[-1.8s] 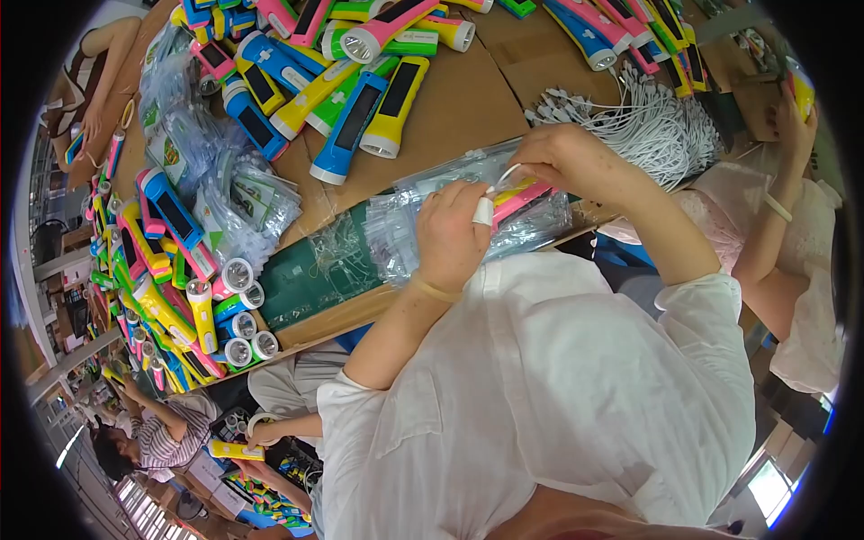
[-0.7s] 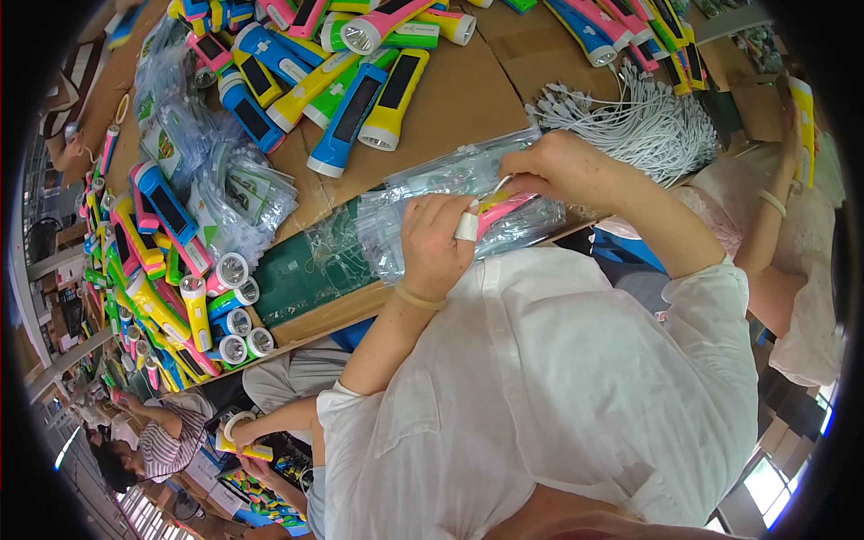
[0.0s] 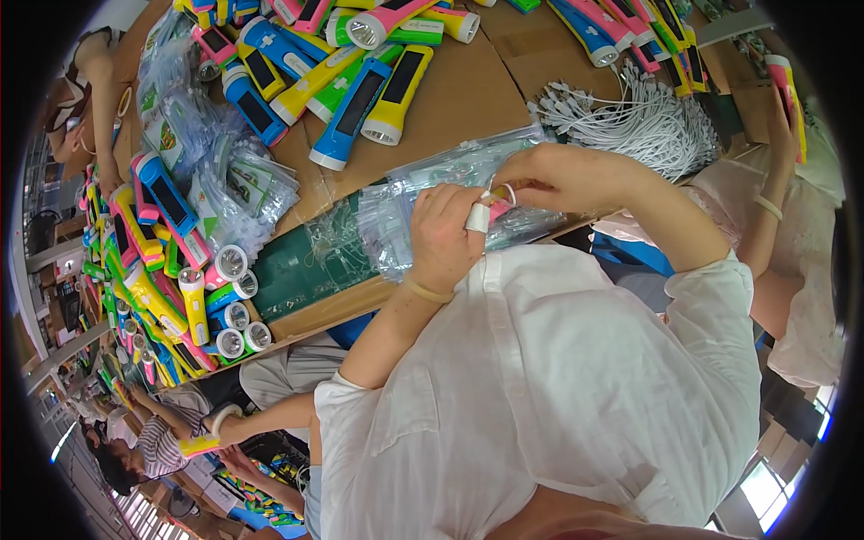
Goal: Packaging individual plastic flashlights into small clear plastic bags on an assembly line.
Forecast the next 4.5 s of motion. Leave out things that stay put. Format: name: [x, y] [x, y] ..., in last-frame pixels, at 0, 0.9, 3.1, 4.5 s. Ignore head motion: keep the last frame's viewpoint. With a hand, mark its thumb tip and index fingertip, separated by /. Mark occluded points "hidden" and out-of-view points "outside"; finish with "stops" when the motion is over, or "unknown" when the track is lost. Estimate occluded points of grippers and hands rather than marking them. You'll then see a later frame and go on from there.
left hand: [479, 206]/[480, 194] [478, 206]/[481, 190] [460, 157]/[458, 149] [432, 202]/[433, 191]
right hand: [519, 202]/[503, 195] [501, 206]/[498, 201] [562, 13]/outside [540, 91]/[535, 70]

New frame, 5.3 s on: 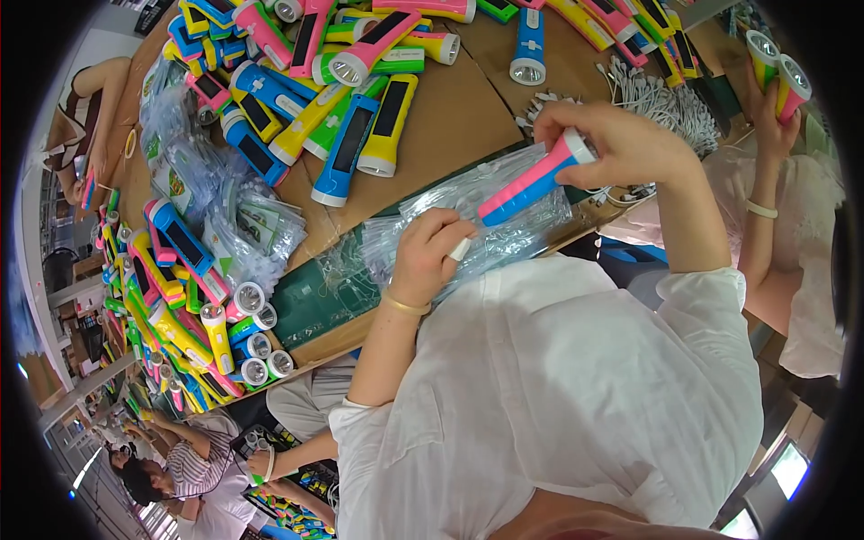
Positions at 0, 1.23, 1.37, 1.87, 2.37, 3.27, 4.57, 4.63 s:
pink and blue flashlight: [535, 180] [506, 209] [502, 212] [499, 215] [488, 220] [496, 212] hidden hidden
white charging cable: hidden [584, 96] [595, 67] [522, 170] [478, 197] [482, 194] hidden hidden
left hand: [461, 240]/[468, 230] [461, 229]/[455, 221] [458, 230]/[449, 222] [456, 232]/[447, 224] [434, 233]/[421, 225] [418, 235]/[415, 233] [475, 183]/[468, 162] [476, 182]/[470, 165]
right hand: [566, 179]/[538, 132] [603, 102]/[605, 97] [612, 78]/[614, 78] [553, 155]/[583, 164] [522, 187]/[547, 182] [529, 176]/[527, 162] outside outside

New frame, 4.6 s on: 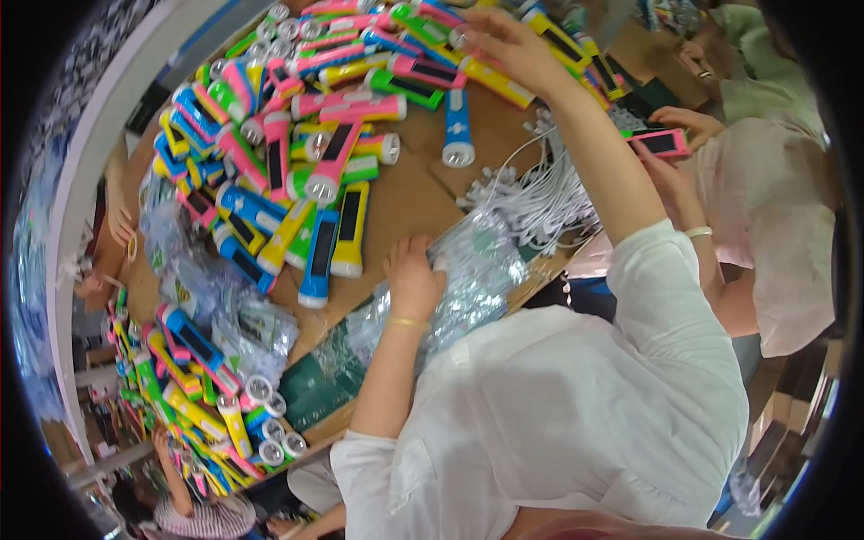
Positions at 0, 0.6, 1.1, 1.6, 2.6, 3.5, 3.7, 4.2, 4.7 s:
yellow and blue flashlight: [458, 127] [458, 127] [458, 127] [458, 127] [437, 278] [466, 287] [464, 288] [465, 288] [442, 309]
clear plastic bag: hidden [451, 289] [438, 301] [442, 304] [455, 304] [453, 286] [455, 285] [451, 289] [446, 303]
white charging cable: hidden hidden hidden hidden hidden [513, 149] [492, 132] [475, 263] [419, 302]
left hand: [437, 261]/[430, 247] [406, 283]/[406, 273] [402, 296]/[393, 290] [407, 303]/[408, 294] [426, 314]/[436, 302] [422, 311]/[419, 304] [420, 311]/[418, 303] [424, 313]/[417, 308] [412, 317]/[406, 311]
right hand: [471, 38]/[463, 20] [458, 242]/[455, 235] [429, 275]/[410, 279] [439, 272]/[433, 266] [451, 288]/[422, 250] [525, 147]/[526, 141] [522, 128]/[526, 139] [497, 243]/[519, 238] [429, 299]/[430, 294]

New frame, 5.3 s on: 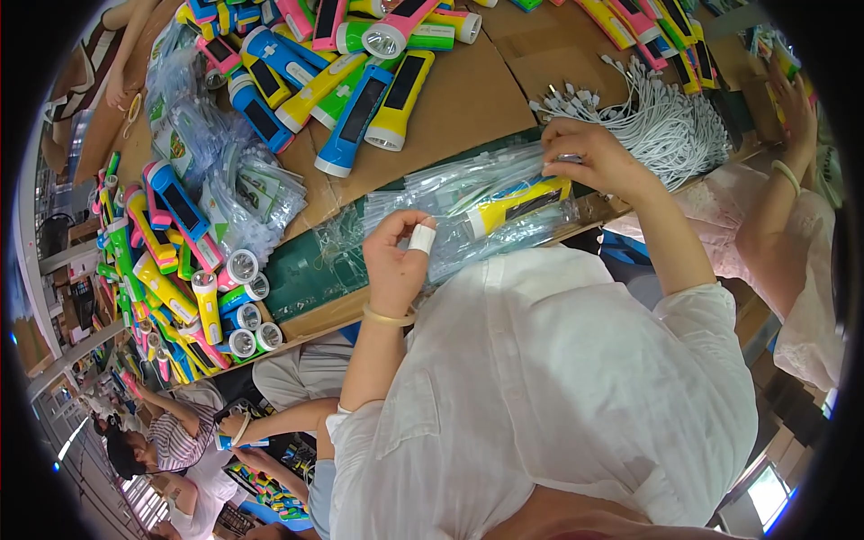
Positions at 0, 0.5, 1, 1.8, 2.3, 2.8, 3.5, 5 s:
yellow and blue flashlight: [520, 204] [552, 211] hidden hidden hidden hidden hidden hidden
pink and yellow flashlight: [402, 20] [402, 20] [402, 20] [402, 20] [402, 20] [403, 28] [485, 178] [509, 197]
clear plastic bag: [494, 202] [538, 200] hidden hidden hidden hidden hidden hidden
clear plastic bag: hidden hidden hidden [486, 203] [485, 212] [508, 188] [497, 219] [498, 190]
white charging cable: [510, 189] [547, 189] hidden hidden hidden hidden hidden hidden
left hand: [428, 227]/[421, 218] [471, 172]/[480, 158] [470, 179]/[483, 164] [431, 204]/[425, 195] [442, 211]/[446, 200] [473, 228]/[488, 220] [464, 222]/[472, 212] [457, 209]/[451, 197]
right hand: [548, 174]/[547, 164] [584, 174]/[589, 166] unknown

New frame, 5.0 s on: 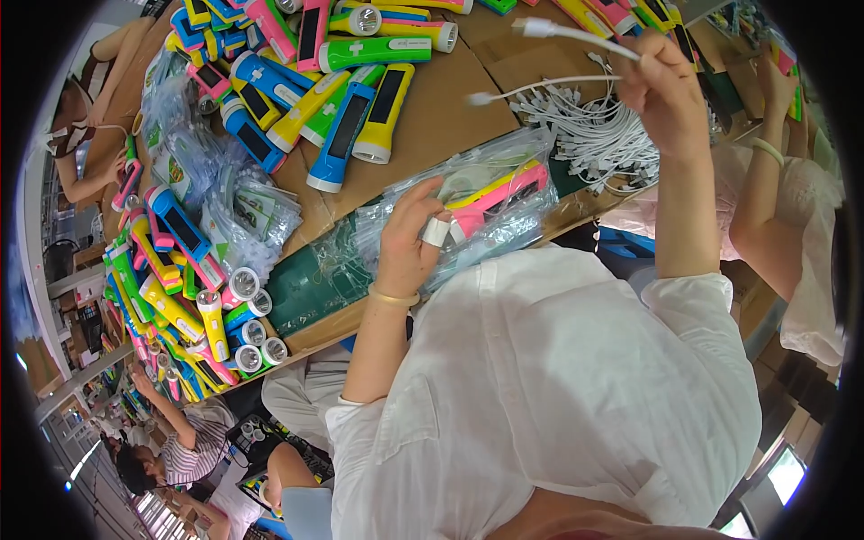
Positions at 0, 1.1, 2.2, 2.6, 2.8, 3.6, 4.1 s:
pink and yellow flashlight: [497, 200] [468, 221] [523, 127] hidden hidden hidden hidden
clear plastic bag: [486, 194] [478, 216] [502, 110] hidden hidden hidden hidden
white charging cable: [607, 57] [450, 206] hidden hidden hidden hidden hidden
left hand: [447, 216]/[440, 204] [430, 227]/[431, 216] [407, 194]/[437, 192] [470, 164]/[462, 148] [477, 164]/[471, 155] [426, 205]/[422, 195] [426, 214]/[424, 203]
right hand: [643, 56]/[635, 72] [461, 205]/[463, 191] [573, 80]/[568, 79] outside [525, 44]/[514, 30] [505, 160]/[498, 150] [462, 199]/[451, 193]

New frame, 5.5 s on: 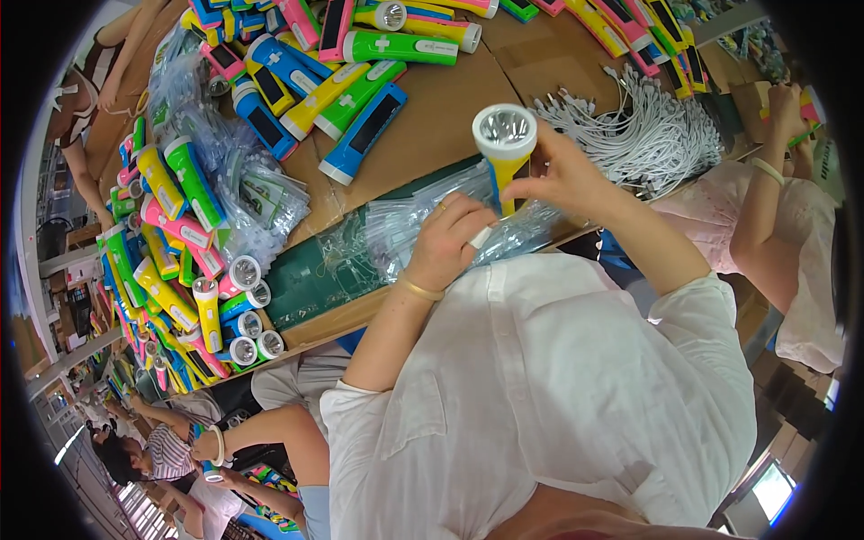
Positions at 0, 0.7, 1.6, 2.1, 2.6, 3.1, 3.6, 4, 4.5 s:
yellow and blue flashlight: [506, 159] [502, 222] [522, 209] [500, 220] [508, 217] [517, 212] hidden hidden hidden
clear plastic bag: [510, 221] [502, 214] [509, 200] [499, 215] [491, 212] [502, 210] hidden hidden hidden
clear plastic bag: hidden hidden hidden hidden hidden hidden hidden [512, 199] [487, 207]
white charging cable: hidden hidden [558, 154] [497, 199] [495, 203] [505, 199] hidden hidden hidden
left hand: [485, 228]/[491, 219] [468, 228]/[479, 217] [469, 223]/[467, 215] [448, 228]/[447, 218] [436, 242]/[433, 234] [447, 226]/[450, 212] [465, 188]/[460, 161] [486, 177]/[482, 169] [442, 205]/[439, 195]
right hand: [500, 195]/[497, 133] [528, 199]/[511, 187] [598, 137]/[601, 146] [503, 206]/[507, 193] [523, 198]/[523, 187] [547, 183]/[546, 173] outside [537, 106]/[524, 86] [504, 171]/[494, 160]

